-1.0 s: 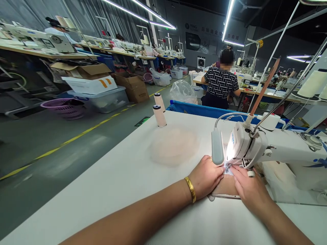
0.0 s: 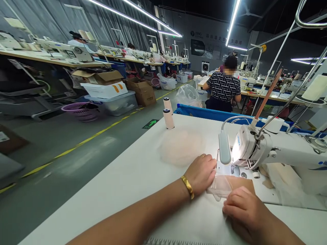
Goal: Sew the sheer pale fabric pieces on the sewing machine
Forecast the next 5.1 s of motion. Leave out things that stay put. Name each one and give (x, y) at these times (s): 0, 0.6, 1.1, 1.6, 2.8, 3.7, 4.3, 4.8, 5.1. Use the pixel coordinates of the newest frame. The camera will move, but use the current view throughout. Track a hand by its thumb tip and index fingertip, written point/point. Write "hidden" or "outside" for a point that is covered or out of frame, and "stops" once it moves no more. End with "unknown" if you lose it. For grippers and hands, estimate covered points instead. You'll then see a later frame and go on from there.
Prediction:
sheer pale fabric piece: (220, 188) (234, 186) (234, 187) (234, 187) (235, 190) (233, 189) (235, 187) (236, 187) (234, 184)
left hand: (212, 169)/(213, 172) (226, 182)/(234, 180) (230, 181)/(233, 182) (228, 179)/(232, 184) (233, 187)/(229, 193) (230, 185)/(223, 193) (232, 187)/(231, 182) (233, 185)/(231, 180) (229, 184)/(232, 181)
right hand: (234, 214)/(223, 217) (238, 186)/(236, 192) (238, 187)/(236, 193) (238, 187)/(236, 187) (238, 181)/(241, 184) (239, 186)/(231, 186) (242, 181)/(232, 176) (242, 179)/(232, 173) (234, 207)/(234, 195)

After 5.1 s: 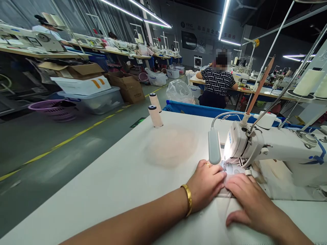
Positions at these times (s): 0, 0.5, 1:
sheer pale fabric piece: (227, 183) (233, 175) (228, 182)
left hand: (222, 183)/(224, 179) (225, 177)/(223, 179) (221, 184)/(222, 191)
right hand: (226, 206)/(227, 195) (240, 170)/(237, 180) (234, 193)/(233, 199)

